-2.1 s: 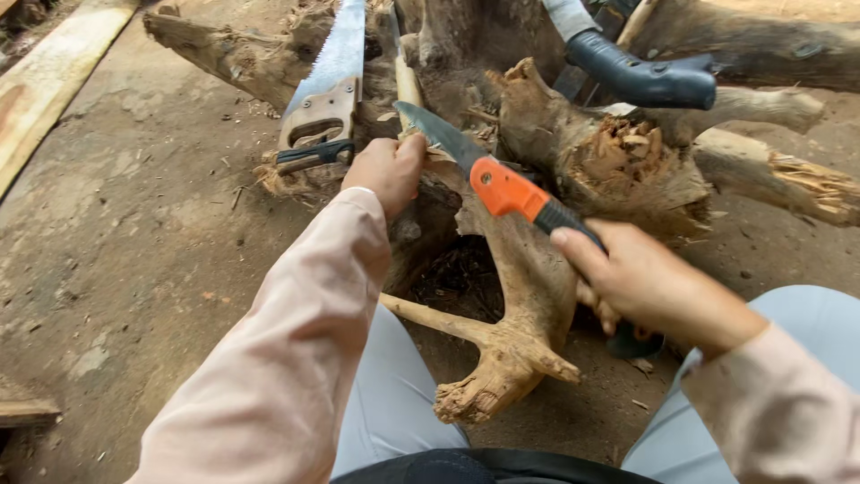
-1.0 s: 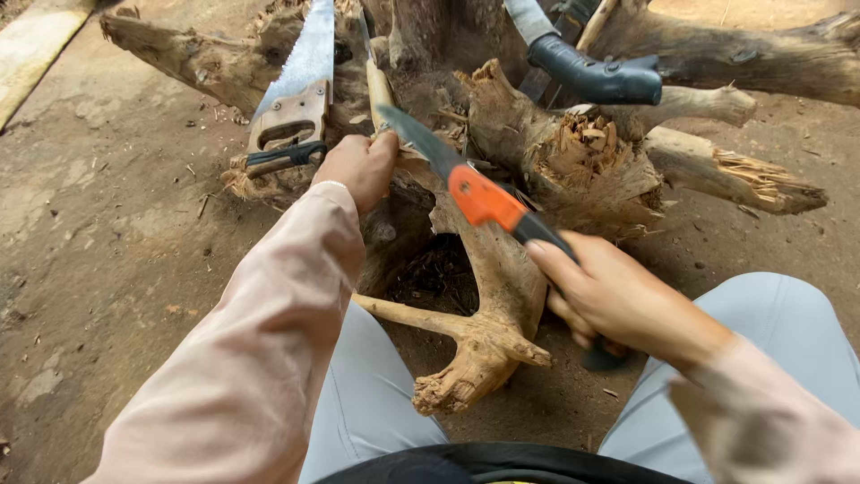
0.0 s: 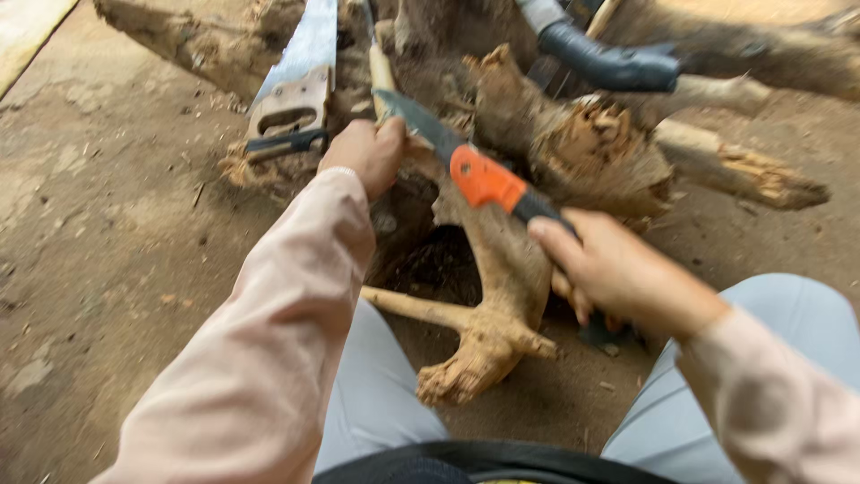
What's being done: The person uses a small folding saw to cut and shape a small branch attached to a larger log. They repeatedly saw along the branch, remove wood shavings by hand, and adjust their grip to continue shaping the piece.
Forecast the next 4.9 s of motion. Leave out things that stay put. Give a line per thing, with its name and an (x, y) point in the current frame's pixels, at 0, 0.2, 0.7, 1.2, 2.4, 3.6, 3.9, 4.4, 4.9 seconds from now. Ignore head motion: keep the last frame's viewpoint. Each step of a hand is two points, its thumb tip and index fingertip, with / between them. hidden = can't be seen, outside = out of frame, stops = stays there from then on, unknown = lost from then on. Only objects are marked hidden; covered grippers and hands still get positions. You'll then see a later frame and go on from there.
orange and black folding saw: (486, 180) (558, 239) (566, 224) (541, 215) (528, 199) (503, 191) (552, 232) (480, 169) (480, 166)
right hand: (538, 223)/(556, 257) (628, 295)/(636, 318) (641, 282)/(652, 304) (603, 276)/(627, 301) (595, 254)/(605, 280) (557, 240)/(573, 276) (618, 292)/(640, 323) (531, 210)/(549, 250) (527, 213)/(550, 251)

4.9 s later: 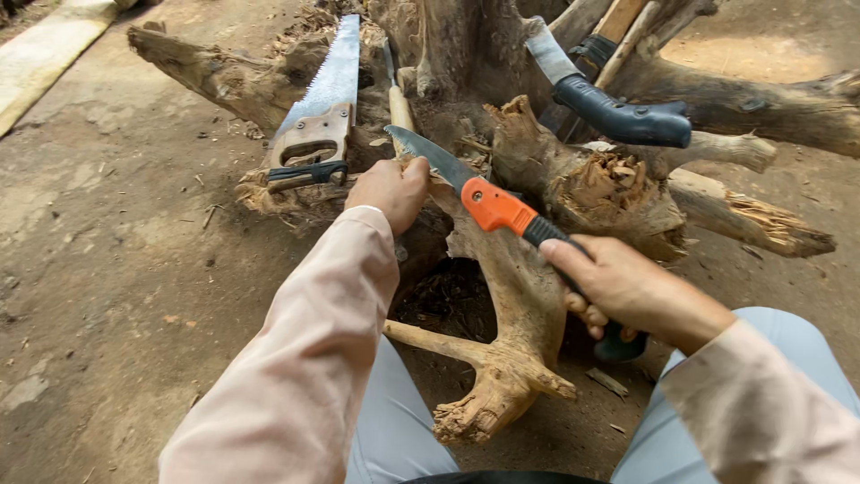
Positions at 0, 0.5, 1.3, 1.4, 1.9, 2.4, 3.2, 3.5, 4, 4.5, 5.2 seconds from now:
orange and black folding saw: (497, 207) (513, 221) (553, 250) (575, 271) (566, 276) (555, 262) outside outside (774, 123) (773, 131) (809, 156)
left hand: (416, 158)/(403, 180) (417, 159)/(403, 187) (418, 161)/(408, 184) (421, 157)/(408, 183) (419, 156)/(407, 183) (421, 154)/(405, 181) (418, 161)/(405, 189) (416, 165)/(408, 203) (423, 158)/(412, 195) (423, 157)/(412, 198) (449, 179)/(438, 179)
right hand: (539, 251)/(560, 286) (559, 264)/(581, 304) (616, 309)/(639, 339) (638, 328)/(662, 359) (629, 332)/(637, 356) (595, 313)/(595, 332) (855, 152)/outside outside (753, 166)/(772, 182) (743, 180)/(779, 192) (662, 84)/(668, 84)

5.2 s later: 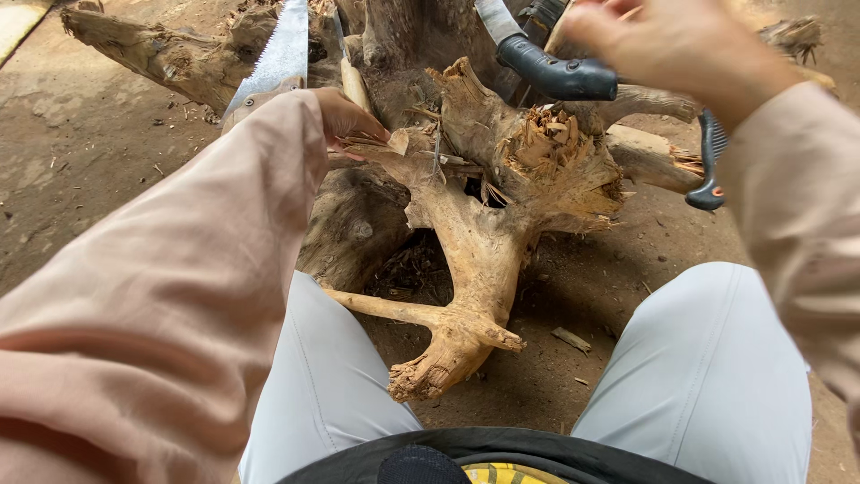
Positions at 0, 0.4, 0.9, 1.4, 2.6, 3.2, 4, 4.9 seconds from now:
machete with black handle: (511, 44) (511, 44) (516, 18) (663, 32) (492, 184) (469, 122) (440, 165) (447, 89)
left hand: (396, 141)/(388, 143) (395, 141)/(376, 137) (319, 120)/(322, 130) (342, 123)/(342, 153) (346, 132)/(355, 158) (347, 130)/(360, 153) stops
right hand: (580, 30)/(590, 31) (521, 79)/(566, 20) (536, 55)/(563, 43) (728, 69)/(725, 70) (504, 220)/(515, 227) (481, 166)/(482, 175) (425, 166)/(439, 172) (460, 127)/(465, 158)

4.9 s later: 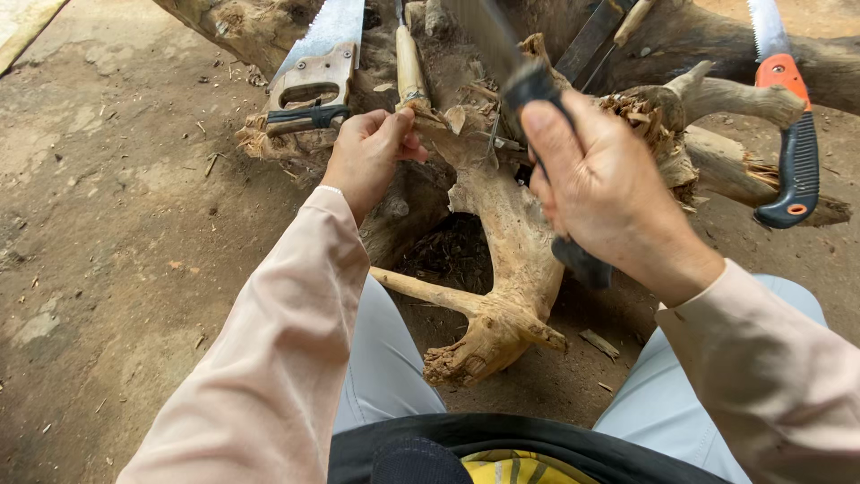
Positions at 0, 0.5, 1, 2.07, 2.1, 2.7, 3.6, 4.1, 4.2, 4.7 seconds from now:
machete with black handle: (525, 81) (502, 122) (514, 145) (504, 156) (507, 147) (508, 128) (505, 164) (508, 170) (512, 157) (505, 157)
right hand: (545, 125)/(539, 158) (517, 150)/(526, 195) (528, 167)/(537, 209) (521, 170)/(529, 214) (529, 164)/(533, 209) (528, 154)/(534, 196) (504, 175)/(517, 215) (497, 183)/(518, 223) (525, 171)/(539, 214) (510, 169)/(525, 210)

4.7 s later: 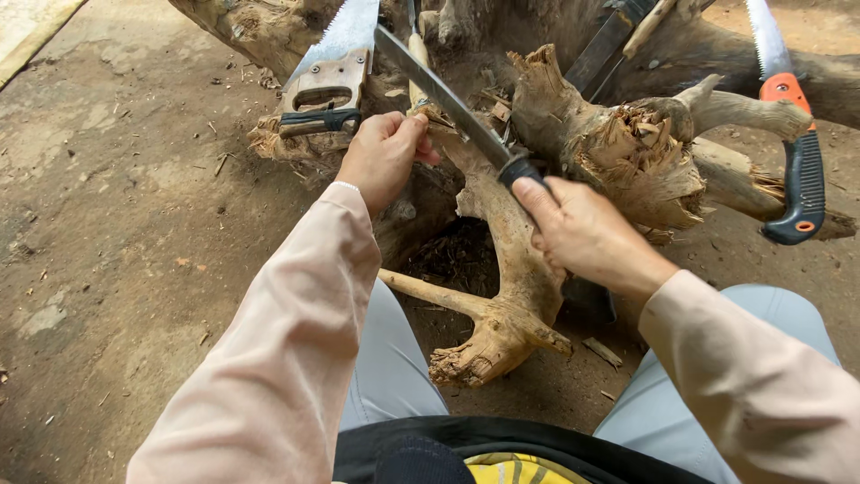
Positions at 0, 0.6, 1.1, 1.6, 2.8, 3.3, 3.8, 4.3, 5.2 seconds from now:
machete with black handle: (515, 169) (524, 127) (524, 136) (518, 142) (521, 149) (526, 177) (562, 185) (544, 197) (539, 176)
right hand: (520, 181)/(533, 221) (540, 151)/(548, 191) (539, 160)/(551, 206) (535, 167)/(543, 207) (524, 166)/(535, 210) (534, 184)/(547, 228) (581, 185)/(573, 242) (570, 195)/(560, 251) (560, 178)/(553, 231)

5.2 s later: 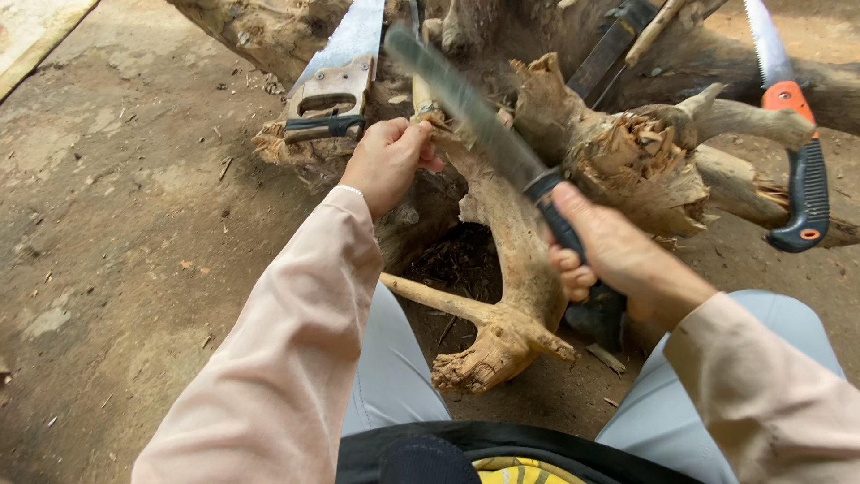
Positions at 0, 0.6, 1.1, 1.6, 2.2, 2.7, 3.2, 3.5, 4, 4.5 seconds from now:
machete with black handle: (542, 186) (526, 189) (531, 183) (538, 173) (531, 166) (544, 196) (781, 134) outside (680, 47) (617, 54)
left hand: (424, 122)/(428, 151) (426, 122)/(428, 152) (426, 122)/(428, 151) (424, 121)/(429, 149) (426, 120)/(428, 151) (426, 121)/(430, 151) (452, 98)/(420, 107) (475, 171)/(449, 143) (495, 180)/(488, 178) (443, 147)/(439, 135)
right hand: (562, 188)/(555, 240) (553, 180)/(546, 235) (552, 182)/(547, 232) (556, 176)/(549, 230) (552, 162)/(544, 217) (559, 203)/(558, 252) outside/(845, 186) outside (691, 79)/(731, 67) (619, 78)/(652, 72)

